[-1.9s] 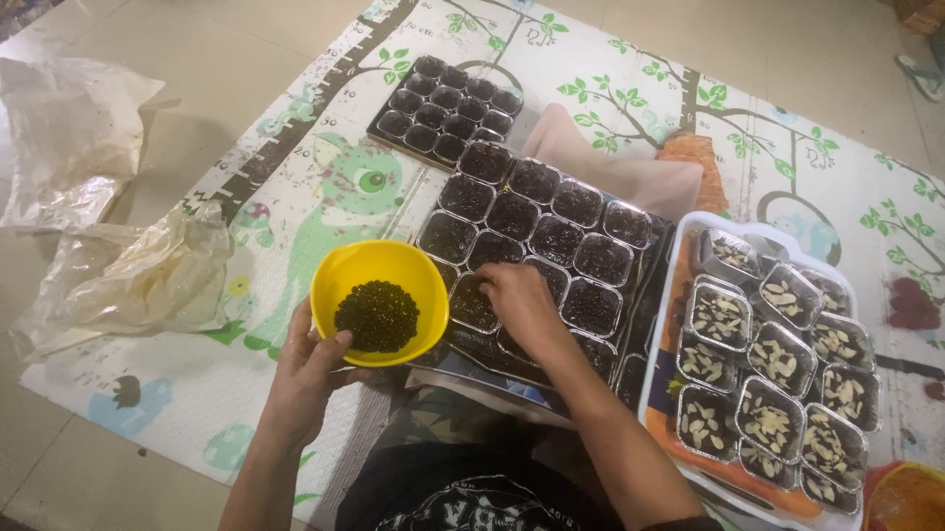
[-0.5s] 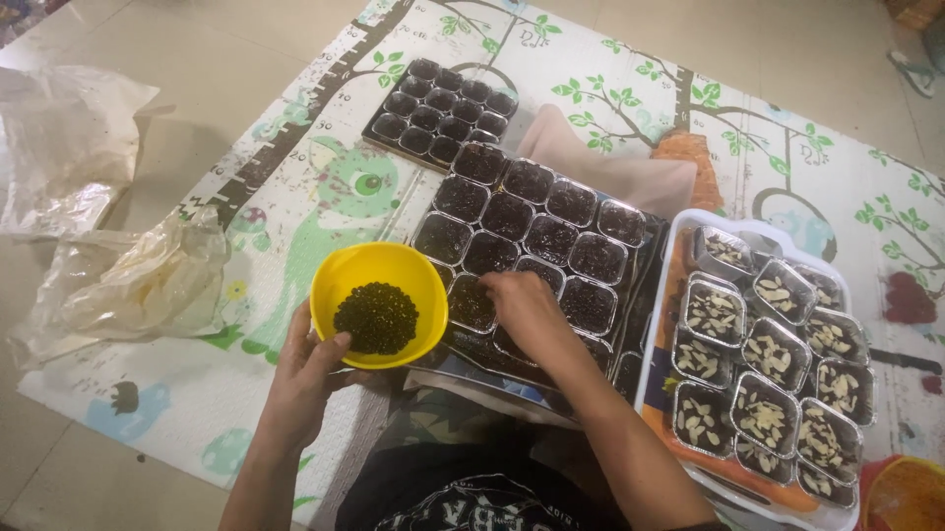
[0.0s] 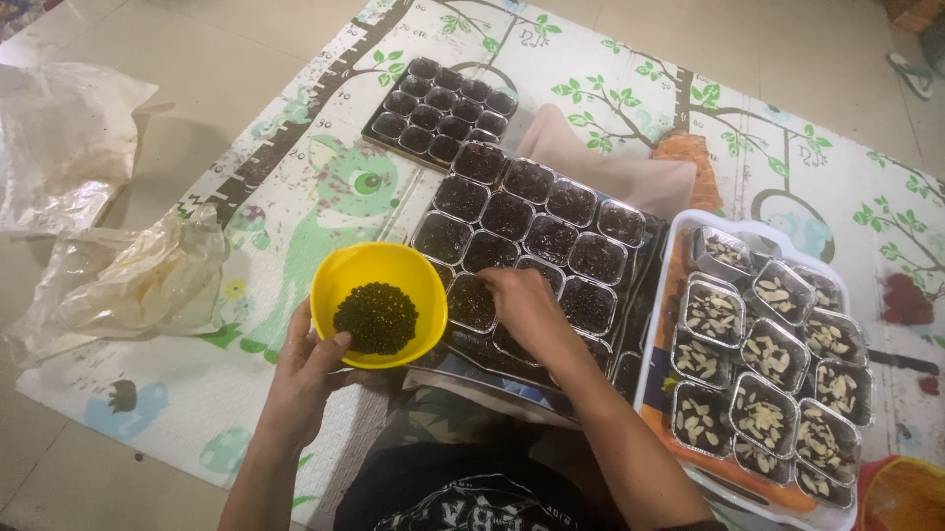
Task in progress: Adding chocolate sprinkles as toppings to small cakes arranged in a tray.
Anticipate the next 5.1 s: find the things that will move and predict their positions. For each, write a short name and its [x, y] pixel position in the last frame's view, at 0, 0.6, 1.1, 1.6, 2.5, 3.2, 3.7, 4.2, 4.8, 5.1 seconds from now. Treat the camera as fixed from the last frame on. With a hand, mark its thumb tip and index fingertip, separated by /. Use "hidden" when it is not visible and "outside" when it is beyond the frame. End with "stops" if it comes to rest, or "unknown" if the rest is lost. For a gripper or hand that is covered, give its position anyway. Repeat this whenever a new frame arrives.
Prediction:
yellow bowl of chocolate sprinkles: [378, 305] [411, 343] [425, 394] [417, 389] [497, 333] [641, 316] [634, 327] [613, 240] [541, 235] [511, 221]
left hand: [344, 339]/[332, 290] [380, 370]/[373, 309] [383, 407]/[392, 345] [376, 398]/[380, 343] [462, 357]/[457, 307] unknown
right hand: [498, 287]/[480, 271] [434, 353]/[425, 340] [472, 332]/[459, 319] [482, 290]/[471, 278] [613, 338]/[635, 296] [699, 335]/[693, 297] [689, 341]/[689, 298] [617, 274]/[596, 232] [636, 225]/[624, 217] [632, 244]/[616, 233]

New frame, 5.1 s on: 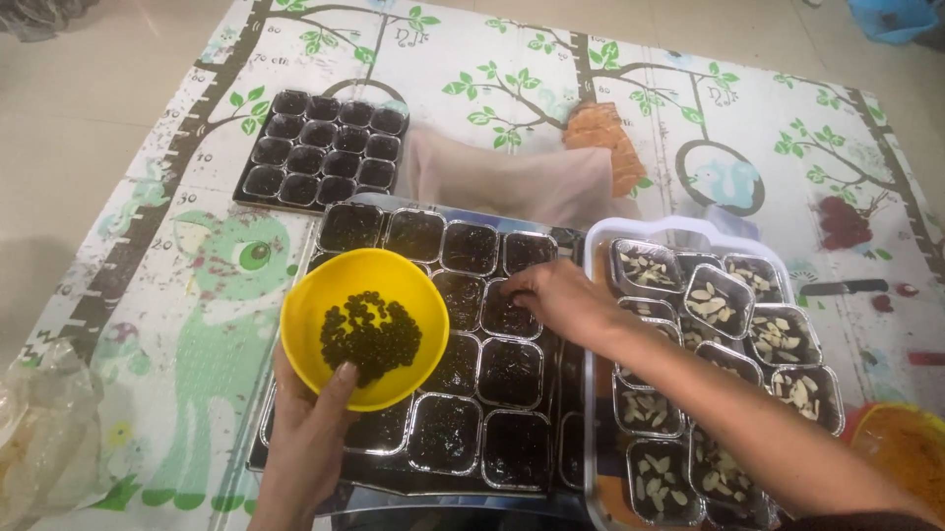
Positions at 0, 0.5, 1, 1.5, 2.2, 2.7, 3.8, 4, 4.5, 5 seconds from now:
yellow bowl of chocolate sprinkles: [365, 329] [348, 344] [347, 348] [335, 359] [362, 407] outside [407, 524] [405, 525] [411, 510] [425, 508]
left hand: [354, 377]/[306, 308] [334, 392]/[296, 329] [335, 397]/[300, 339] [325, 414]/[286, 347] [348, 463]/[305, 388] outside/[435, 486] outside/[353, 487] outside/[353, 488] outside/[355, 482] outside/[373, 476]
right hand: [522, 302]/[504, 289] [493, 302]/[485, 296] [510, 316]/[505, 313] [520, 311]/[509, 308] [564, 298]/[535, 293] outside [511, 295]/[504, 289] [515, 302]/[507, 293] [540, 311]/[536, 304] outside/[414, 529]

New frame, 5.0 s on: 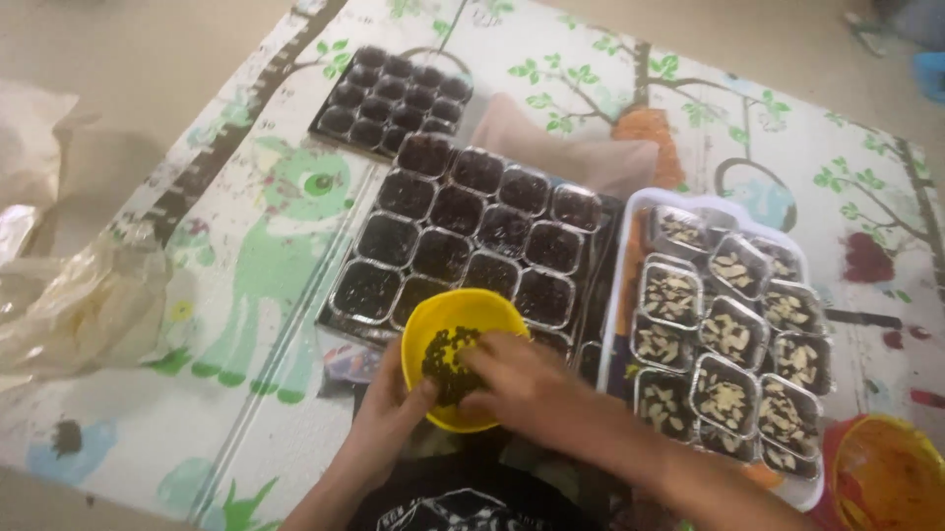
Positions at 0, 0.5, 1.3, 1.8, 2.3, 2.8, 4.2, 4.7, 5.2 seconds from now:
yellow bowl of chocolate sprinkles: [465, 358] [453, 352] [415, 348] [409, 349] [408, 347] [412, 350] [414, 331] [406, 336] [448, 350]
left hand: [434, 383]/[424, 331] [419, 375]/[418, 340] [381, 373]/[371, 335] [373, 372]/[365, 335] [371, 367]/[369, 332] [373, 369]/[365, 334] [382, 354]/[377, 318] [374, 358]/[359, 321] [418, 364]/[406, 322]
right hand: [469, 393]/[462, 357] [473, 386]/[463, 386] [526, 222]/[517, 209] [515, 209]/[506, 198] [519, 210]/[513, 196] [515, 216]/[507, 208] [529, 228]/[514, 215] [510, 221]/[501, 210] [462, 385]/[438, 374]

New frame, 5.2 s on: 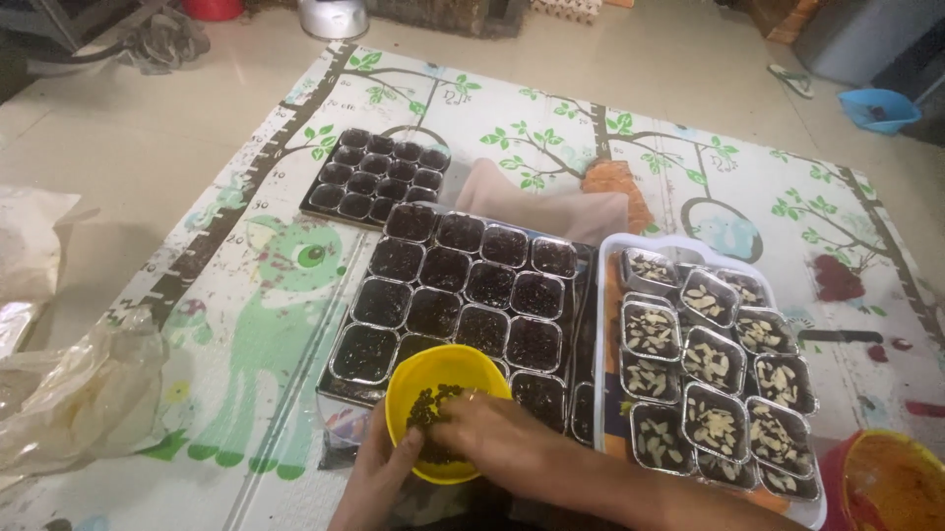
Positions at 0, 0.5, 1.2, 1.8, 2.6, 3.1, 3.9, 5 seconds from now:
yellow bowl of chocolate sprinkles: [447, 413] [448, 404] [427, 411] [425, 412] [463, 427] [474, 412] [408, 387] [474, 334]
left hand: [419, 431]/[405, 390] [420, 427]/[401, 384] [397, 432]/[385, 397] [393, 435]/[381, 398] [438, 446]/[419, 401] [443, 430]/[434, 390] [380, 408]/[368, 371] [452, 351]/[441, 324]
right hand: [463, 447]/[439, 439] [468, 357]/[453, 352] [488, 286]/[480, 275] [486, 269]/[480, 262] [480, 457]/[466, 452] [469, 438]/[459, 434] [530, 280]/[506, 278] [497, 349]/[478, 338]

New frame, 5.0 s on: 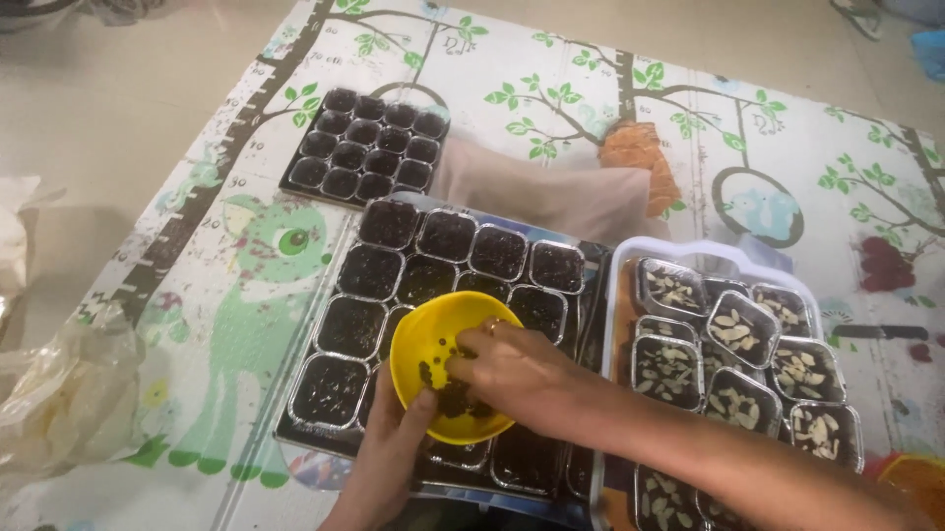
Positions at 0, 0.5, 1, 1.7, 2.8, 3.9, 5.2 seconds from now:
yellow bowl of chocolate sprinkles: [458, 367] [508, 344] [471, 336] [450, 346] [443, 348] [464, 354] [488, 389]
left hand: [429, 394]/[420, 351] [483, 371]/[465, 323] [452, 365]/[428, 313] [424, 378]/[408, 336] [415, 376]/[399, 335] [443, 384]/[426, 342] [455, 405]/[448, 358]
right hand: [482, 397]/[459, 382] [497, 339]/[480, 326] [564, 257]/[553, 248] [574, 265]/[563, 253] [576, 244]/[555, 244] [555, 257]/[539, 253] [481, 433]/[476, 424]

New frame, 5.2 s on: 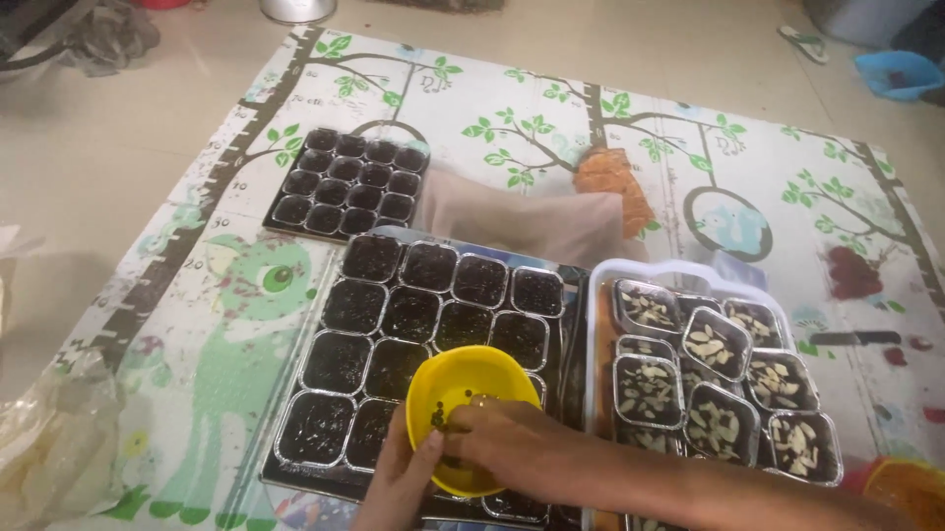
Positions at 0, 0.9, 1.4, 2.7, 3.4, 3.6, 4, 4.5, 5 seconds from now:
yellow bowl of chocolate sprinkles: [472, 420] [468, 369] [414, 366] [397, 375] [427, 373] [431, 381] [430, 378] [401, 383] [396, 385]
left hand: [439, 439]/[431, 391] [441, 394]/[427, 355] [391, 396]/[380, 359] [369, 407]/[356, 369] [401, 400]/[389, 359] [399, 403]/[391, 366] [400, 403]/[392, 367] [367, 410]/[362, 375] [363, 411]/[358, 375]
right hand: [465, 467]/[460, 457] [469, 369]/[456, 355] [489, 278]/[476, 262] [480, 279]/[467, 275] [436, 397]/[415, 378] [433, 427]/[418, 430] [474, 297]/[463, 279] [495, 286]/[485, 273] [471, 282]/[465, 277]

